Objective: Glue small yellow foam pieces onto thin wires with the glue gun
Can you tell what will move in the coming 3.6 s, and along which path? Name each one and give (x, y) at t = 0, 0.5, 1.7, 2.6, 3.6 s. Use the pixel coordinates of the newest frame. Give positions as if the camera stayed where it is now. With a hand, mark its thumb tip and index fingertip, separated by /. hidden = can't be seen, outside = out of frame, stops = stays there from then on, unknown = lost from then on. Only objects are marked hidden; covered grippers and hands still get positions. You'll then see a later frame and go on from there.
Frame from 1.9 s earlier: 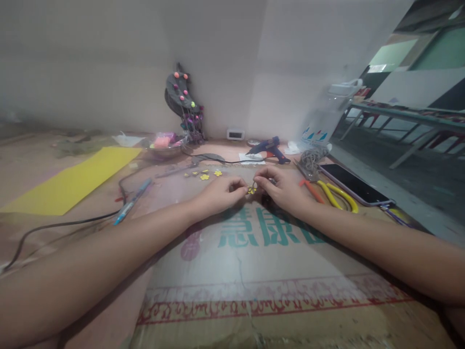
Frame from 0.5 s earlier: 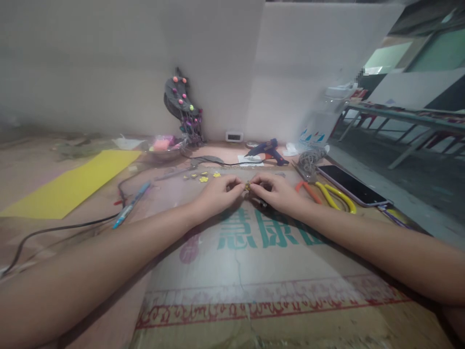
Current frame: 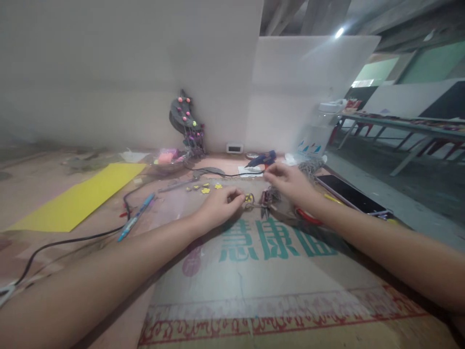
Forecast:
small yellow foam flower on thin wire: (248, 199) (248, 200) (239, 189) (236, 186) (235, 187)
dark blue glue gun: (264, 159) (266, 160) (278, 170) (272, 189) (272, 189)
left hand: (245, 196)/(243, 206) (245, 197)/(242, 205) (235, 187)/(233, 195) stops
right hand: (264, 173)/(265, 178) (276, 175)/(276, 158) (265, 178)/(265, 181) (264, 197)/(270, 201) (262, 197)/(263, 195)

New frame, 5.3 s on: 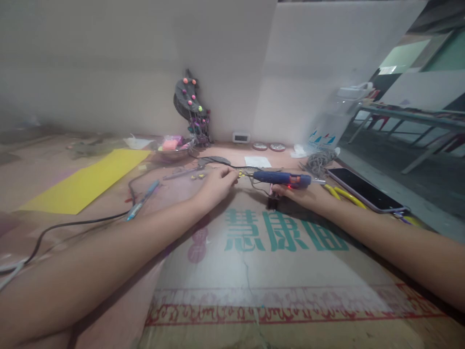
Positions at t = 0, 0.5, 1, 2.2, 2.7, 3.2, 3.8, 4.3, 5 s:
small yellow foam flower on thin wire: (241, 174) (243, 176) (246, 178) (250, 182) (251, 182) (253, 183) (253, 185) (254, 185) (255, 189)
dark blue glue gun: (282, 179) (285, 153) hidden (271, 151) stops
left hand: (237, 173)/(236, 182) (239, 175)/(237, 184) (242, 177)/(241, 185) (247, 181)/(245, 190) (246, 181)/(244, 189) (249, 184)/(246, 191) (250, 184)/(247, 193) (253, 186)/(249, 194) (255, 188)/(249, 195)
right hand: (271, 186)/(277, 191) (278, 161)/(277, 157) unknown

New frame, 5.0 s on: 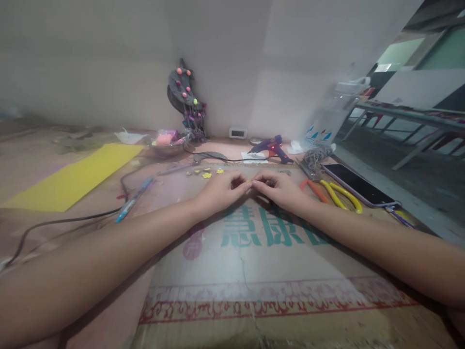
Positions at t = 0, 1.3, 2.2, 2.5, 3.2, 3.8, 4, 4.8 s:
small pink-handled snips: (272, 191) (272, 191) (272, 191) (272, 191) (274, 194) (269, 191) (270, 190) (270, 163)
right hand: (252, 183)/(252, 190) (251, 180)/(255, 189) (261, 171)/(261, 182) (264, 172)/(261, 174) (270, 185)/(268, 181) (273, 185)/(270, 190) (275, 187)/(264, 191) (278, 164)/(266, 159)

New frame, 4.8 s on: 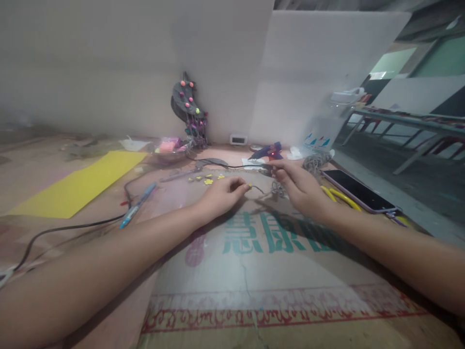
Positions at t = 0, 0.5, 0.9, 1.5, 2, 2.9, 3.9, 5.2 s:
small yellow foam flower on thin wire: (250, 186) (242, 175) (242, 172) (247, 179) stops
small pink-handled snips: (270, 171) (258, 187) (258, 183) (258, 181) (257, 182) (260, 177) (257, 181) (256, 183)
left hand: (250, 186)/(246, 194) (242, 174)/(238, 184) (241, 174)/(238, 184) (245, 178)/(243, 186) (247, 180)/(242, 189) stops
right hand: (278, 171)/(266, 166) (263, 191)/(255, 183) (262, 187)/(254, 178) (262, 187)/(253, 177) (264, 186)/(253, 180) (264, 184)/(256, 174) (264, 184)/(253, 178) (263, 187)/(253, 179)

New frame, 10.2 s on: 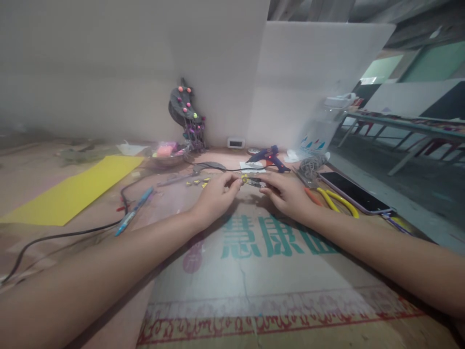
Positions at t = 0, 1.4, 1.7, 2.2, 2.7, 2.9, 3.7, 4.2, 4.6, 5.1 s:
small yellow foam flower on thin wire: (243, 179) (242, 178) (252, 186) (252, 192) (252, 195) (252, 193) (253, 195) (252, 193) (252, 191) (250, 189)
small pink-handled snips: (256, 182) (258, 181) (267, 181) (264, 188) (263, 188) (264, 187) (266, 184) (263, 187) stops
left hand: (240, 181)/(240, 189) (240, 181)/(239, 189) (248, 189)/(248, 196) (251, 194)/(250, 197) (252, 195)/(248, 203) (251, 191)/(247, 203) (251, 195)/(249, 201) (251, 192)/(249, 199) stops
right hand: (261, 189)/(252, 178) (262, 187)/(257, 178) (253, 186)/(256, 192) (254, 194)/(257, 200) (253, 192)/(258, 200) (254, 192)/(257, 199) (254, 189)/(261, 198) (252, 192)/(257, 198) (251, 196)/(249, 199) (254, 191)/(257, 197)

